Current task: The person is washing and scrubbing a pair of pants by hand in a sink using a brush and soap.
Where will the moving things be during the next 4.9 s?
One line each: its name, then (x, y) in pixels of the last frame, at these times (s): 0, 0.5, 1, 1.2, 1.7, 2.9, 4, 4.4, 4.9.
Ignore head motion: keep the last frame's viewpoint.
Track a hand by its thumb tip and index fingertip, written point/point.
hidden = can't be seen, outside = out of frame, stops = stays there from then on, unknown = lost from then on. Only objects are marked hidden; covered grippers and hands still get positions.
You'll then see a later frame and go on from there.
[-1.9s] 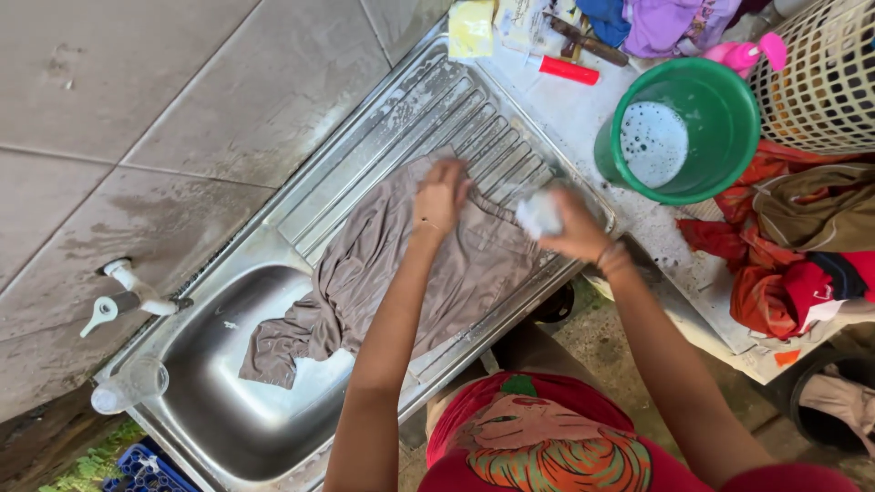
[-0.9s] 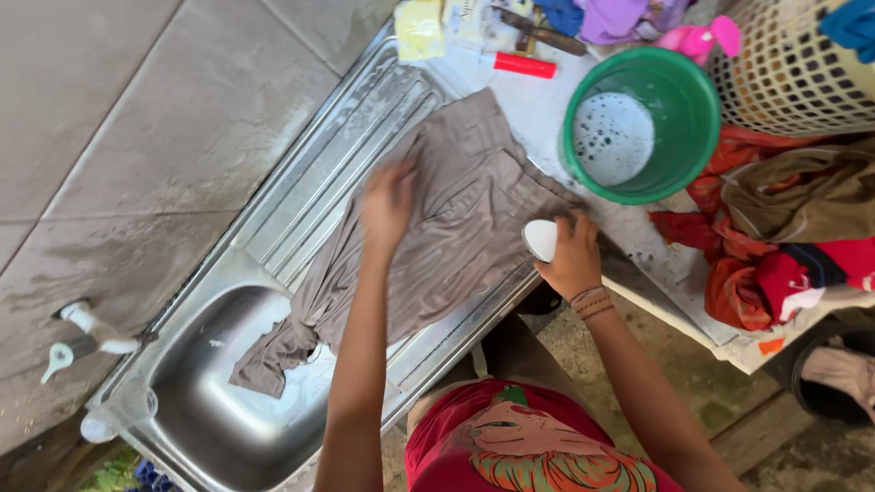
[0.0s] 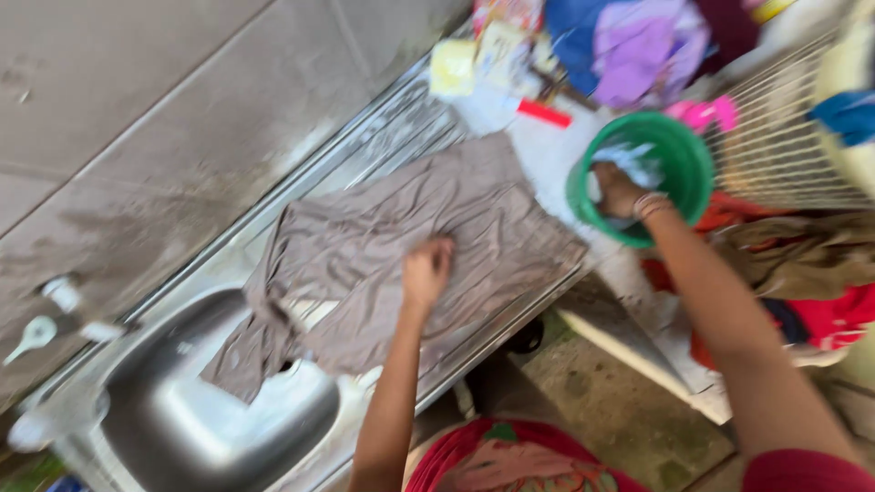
gray-brown pants: (417, 253) (406, 264) (397, 278) (399, 271) (401, 267) (400, 265) (412, 252) (399, 263) (402, 269)
white and gray scrub brush: (597, 184) (590, 169) (417, 211) (476, 158) (517, 150) (410, 190) (457, 256) (523, 214) (557, 259)
left hand: (441, 252)/(446, 248) (347, 281)/(344, 273) (354, 320)/(298, 296) (367, 318)/(304, 285) (367, 319)/(305, 283) (360, 317)/(298, 281) (370, 335)/(357, 322) (341, 324)/(332, 325) (333, 354)/(336, 361)
right hand: (591, 201)/(595, 166) (577, 163)/(568, 153) (406, 247)/(411, 227) (450, 188)/(459, 172) (362, 269)/(370, 248) (411, 206)/(420, 197) (445, 267)/(465, 254) (474, 250)/(479, 225) (531, 268)/(573, 251)

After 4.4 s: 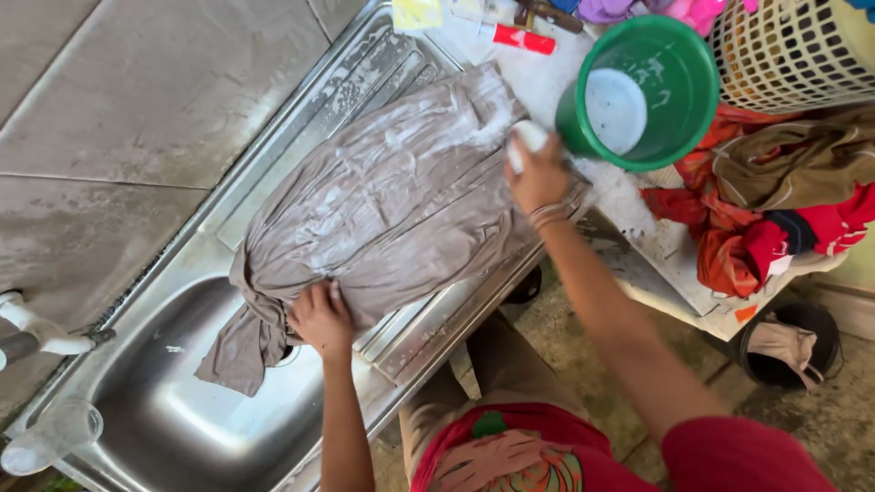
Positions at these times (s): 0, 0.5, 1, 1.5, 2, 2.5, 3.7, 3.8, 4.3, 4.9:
gray-brown pants: (390, 212) (393, 218) (396, 216) (369, 235) (365, 230) (381, 226) (390, 236) (392, 227) (410, 233) (407, 231)
white and gray scrub brush: (526, 144) (562, 194) (554, 211) (580, 181) (585, 187) (577, 198) (573, 217) (569, 215) (556, 188) (621, 87)
left hand: (332, 282)/(323, 285) (327, 315)/(331, 322) (310, 321)/(318, 312) (282, 388)/(248, 381) (286, 365)/(288, 377) (300, 324)/(275, 349) (285, 349)/(249, 344) (315, 329)/(291, 343) (340, 367)/(326, 388) (421, 273)/(402, 245)
right hand: (472, 189)/(477, 160) (534, 206)/(579, 183) (542, 197)/(556, 192) (577, 161)/(576, 167) (578, 168)/(583, 168) (569, 181)/(579, 179) (555, 209)/(591, 194) (549, 218)/(585, 196) (534, 195)/(567, 166) (603, 115)/(636, 60)

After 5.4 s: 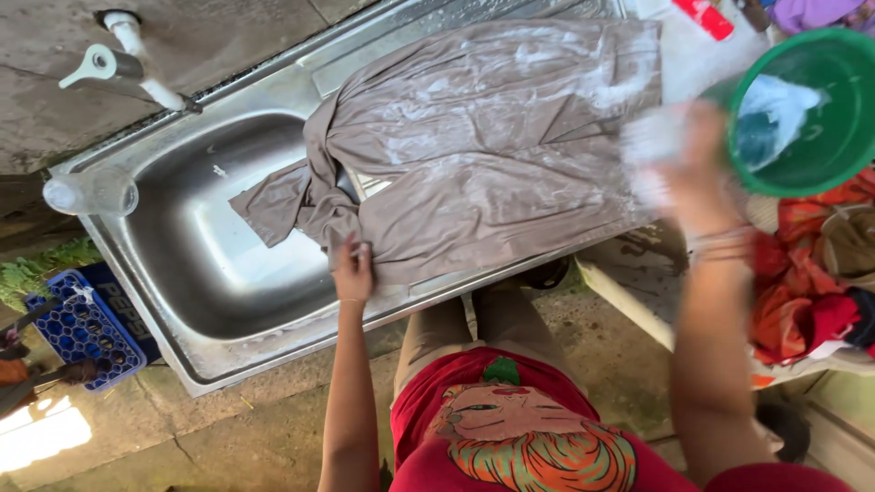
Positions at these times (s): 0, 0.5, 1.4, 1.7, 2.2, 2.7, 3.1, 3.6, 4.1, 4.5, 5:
gray-brown pants: (472, 153) (486, 148) (486, 133) (478, 149) (484, 151) (489, 144) (496, 146) (482, 151) (478, 162) (464, 165) (453, 167)
white and gray scrub brush: (656, 157) (612, 184) (385, 241) (572, 125) (674, 151) (667, 137) (485, 242) (401, 247) (512, 167) (397, 236) (562, 128)
left hand: (365, 245)/(352, 231) (379, 254)/(374, 234) (390, 264)/(381, 242) (404, 268)/(382, 235) (401, 267)/(380, 232) (406, 269)/(392, 209) (407, 269)/(391, 205) (414, 283)/(390, 212) (383, 263)/(348, 269) (363, 274)/(363, 275) (465, 266)/(460, 262)
right hand: (649, 167)/(668, 120) (561, 199)/(572, 186) (405, 237)/(422, 224) (522, 142)/(557, 125) (630, 154)/(670, 141) (621, 147)/(655, 126) (475, 256)/(487, 237) (424, 230)/(442, 217) (499, 187)/(524, 143) (400, 256)/(390, 215) (557, 111)/(554, 89)

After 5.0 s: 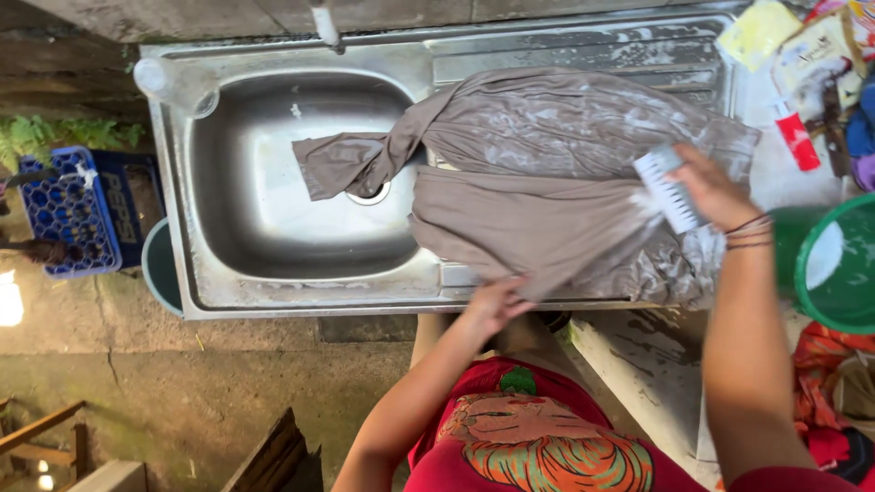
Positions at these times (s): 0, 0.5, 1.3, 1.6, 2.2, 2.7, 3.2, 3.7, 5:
gray-brown pants: (547, 184) (568, 159) (572, 168) (559, 175) (571, 169) (584, 171) (603, 154) (592, 160) (602, 179)
white and gray scrub brush: (670, 187) (680, 214) (743, 255) (659, 271) (734, 276) (699, 246) (744, 268) (820, 221) (704, 213)
left hand: (523, 280)/(513, 274) (469, 227)/(448, 223) (434, 254)/(417, 223) (433, 247)/(415, 218) (434, 265)/(441, 227) (620, 172)/(620, 166) (699, 117)/(692, 119) (678, 245)/(712, 235) (497, 277)/(488, 217)
right hand: (675, 170)/(674, 149) (691, 195)/(697, 198) (751, 248)/(751, 244) (687, 257)/(656, 243) (763, 286)/(742, 255) (715, 240)/(728, 234) (752, 262)/(775, 265) (811, 214)/(854, 213) (663, 216)/(692, 206)

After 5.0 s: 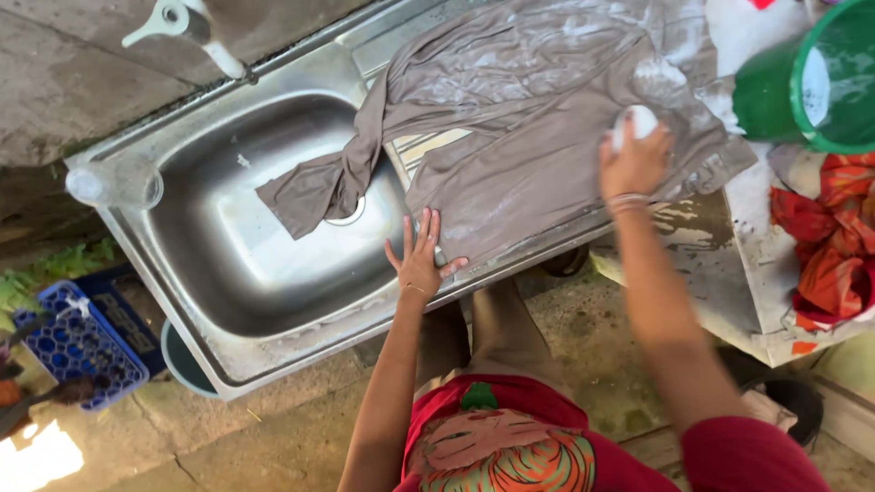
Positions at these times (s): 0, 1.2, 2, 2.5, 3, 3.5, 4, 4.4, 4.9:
gray-brown pants: (526, 134) (526, 122) (532, 131) (525, 125) (531, 125) (524, 130) (511, 135) (513, 146) (567, 117)
white and gray scrub brush: (633, 128) (573, 118) (438, 186) (425, 188) (485, 178) (534, 165) (655, 72) (412, 157) (560, 152)
left hand: (467, 267)/(436, 213) (458, 271)/(426, 216) (460, 251)/(412, 182) (453, 254)/(405, 179) (458, 248)/(404, 175) (452, 246)/(400, 174) (444, 204)/(407, 160) (373, 98)/(357, 94) (423, 44)/(420, 39)
right hand: (596, 146)/(619, 126) (542, 140)/(574, 130) (446, 188)/(454, 170) (450, 175)/(463, 164) (488, 185)/(504, 171) (515, 177)/(550, 164) (617, 87)/(657, 56) (412, 147)/(405, 139) (579, 147)/(556, 120)

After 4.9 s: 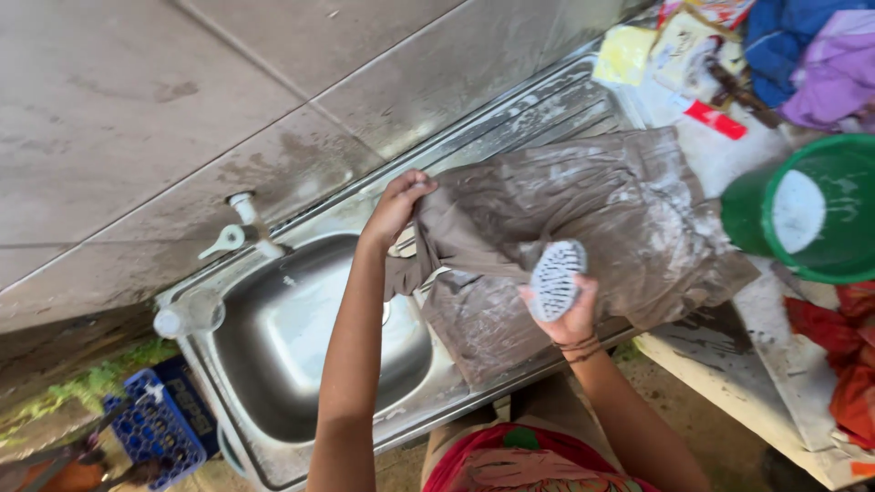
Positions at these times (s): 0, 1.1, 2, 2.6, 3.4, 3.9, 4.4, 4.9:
gray-brown pants: (561, 246) (574, 263) (560, 252) (558, 262) (544, 243) (545, 232) (544, 252) (546, 257)
white and gray scrub brush: (556, 280) (608, 222) (621, 241) (626, 258) (803, 226) (725, 209) (690, 232) (603, 212)
left hand: (429, 187)/(427, 184) (432, 292)/(429, 274) (400, 233)/(381, 234) (394, 254)/(388, 260) (494, 200)/(491, 195) (523, 132)/(520, 132) (402, 305)/(396, 303) (424, 302)/(416, 305)
right hand: (572, 277)/(550, 250) (624, 213)/(601, 199) (639, 227)/(622, 217) (629, 241)/(626, 242) (763, 219)/(837, 213) (704, 229)/(723, 184) (685, 231)/(679, 190) (539, 237)/(552, 224)

